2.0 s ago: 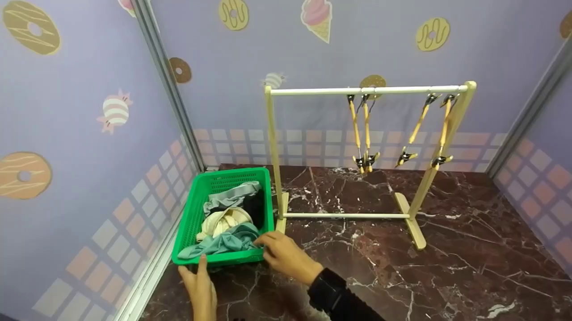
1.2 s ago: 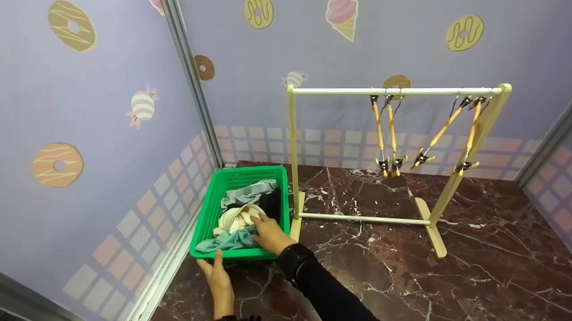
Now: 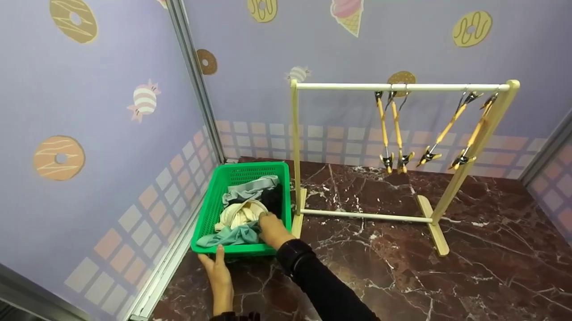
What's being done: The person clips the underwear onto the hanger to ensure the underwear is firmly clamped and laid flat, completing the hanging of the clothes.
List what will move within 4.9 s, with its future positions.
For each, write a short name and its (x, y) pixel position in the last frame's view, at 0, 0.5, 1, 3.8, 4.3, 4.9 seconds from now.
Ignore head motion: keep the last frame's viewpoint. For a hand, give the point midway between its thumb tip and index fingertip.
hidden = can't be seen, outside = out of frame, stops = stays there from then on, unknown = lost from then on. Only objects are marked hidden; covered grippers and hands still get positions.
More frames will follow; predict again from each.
teal underwear: (232, 235) (232, 237) (230, 236) (381, 245) (384, 244) (388, 244)
left hand: (202, 244) (201, 242) (201, 245) (298, 257) (365, 242) (366, 220)
right hand: (258, 227) (259, 230) (253, 224) (409, 237) (404, 223) (413, 214)

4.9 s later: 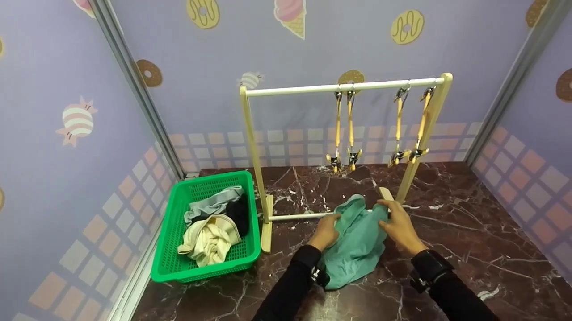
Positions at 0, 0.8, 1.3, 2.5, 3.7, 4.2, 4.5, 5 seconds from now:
teal underwear: (356, 241) (345, 228) (342, 226) (351, 250) (347, 245) (346, 248) (343, 253) (344, 262)
left hand: (334, 219) (318, 229) (324, 244) (316, 259) (317, 210) (316, 220) (316, 224) (314, 227)
right hand: (376, 207) (373, 227) (375, 208) (377, 266) (370, 209) (364, 211) (369, 229) (365, 244)

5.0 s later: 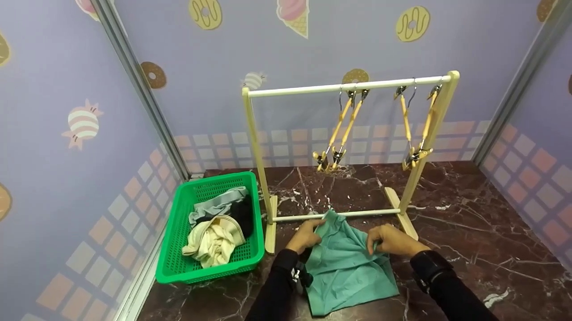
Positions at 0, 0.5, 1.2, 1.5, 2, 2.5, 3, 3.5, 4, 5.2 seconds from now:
teal underwear: (349, 264) (346, 257) (349, 247) (348, 248) (351, 247) (352, 249) (357, 246) (370, 247) (367, 248) (375, 242)
left hand: (318, 228) (320, 214) (321, 213) (323, 240) (321, 288) (319, 296) (336, 290) (354, 297) (354, 301) (263, 188)
right hand: (371, 246) (363, 232) (373, 207) (368, 238) (391, 261) (388, 258) (390, 254) (392, 234) (346, 209) (416, 143)

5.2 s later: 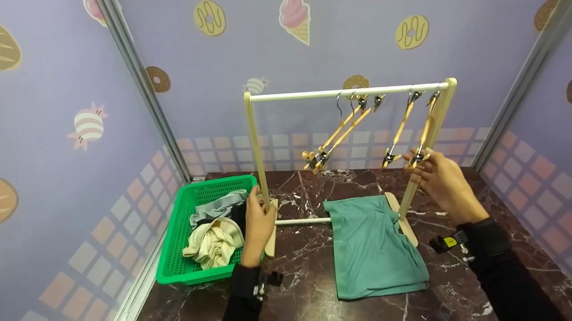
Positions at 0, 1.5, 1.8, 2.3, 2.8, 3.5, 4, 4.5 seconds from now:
wooden clip hanger: (426, 128) (434, 132) (441, 136) (448, 131) (437, 146) (352, 230) (320, 236) (318, 239)
left hand: (263, 190) (264, 175) (263, 176) (263, 176) (263, 176) (266, 182) (292, 227) (311, 264)
right hand: (414, 148) (426, 152) (435, 159) (444, 151) (436, 168) (349, 241) (321, 250) (321, 257)

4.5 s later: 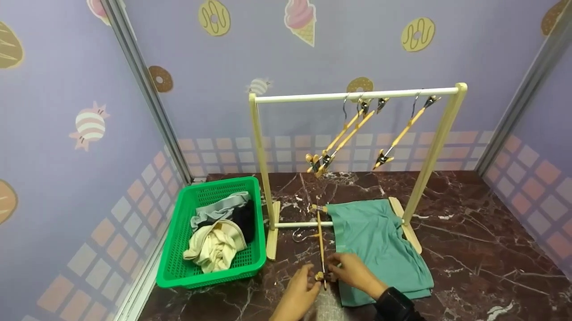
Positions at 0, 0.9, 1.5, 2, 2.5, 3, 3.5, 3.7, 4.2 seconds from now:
left hand: (314, 269) (320, 270) (321, 264) (324, 263) (323, 262) (327, 266) (325, 268) (322, 265) (319, 259)
right hand: (324, 261) (341, 284) (347, 270) (343, 273) (342, 269) (348, 268) (351, 270) (347, 268) (345, 260)

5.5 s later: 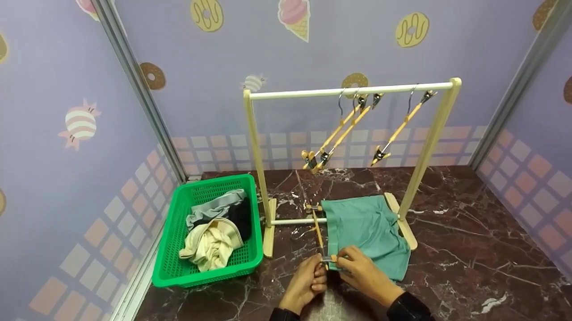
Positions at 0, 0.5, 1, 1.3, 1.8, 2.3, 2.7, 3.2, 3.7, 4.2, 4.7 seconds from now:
teal underwear: (366, 237) (366, 237) (366, 241) (367, 238) (366, 237) (367, 237) (367, 237) (364, 239) (361, 245) stops
left hand: (316, 257) (314, 264) (312, 266) (313, 268) (314, 268) (313, 268) (314, 268) (313, 269) (312, 226) (308, 199) (313, 192)
right hand: (335, 265) (328, 256) (333, 214) (330, 206) (329, 202) (326, 199) (326, 199) (332, 196) (343, 207) stops

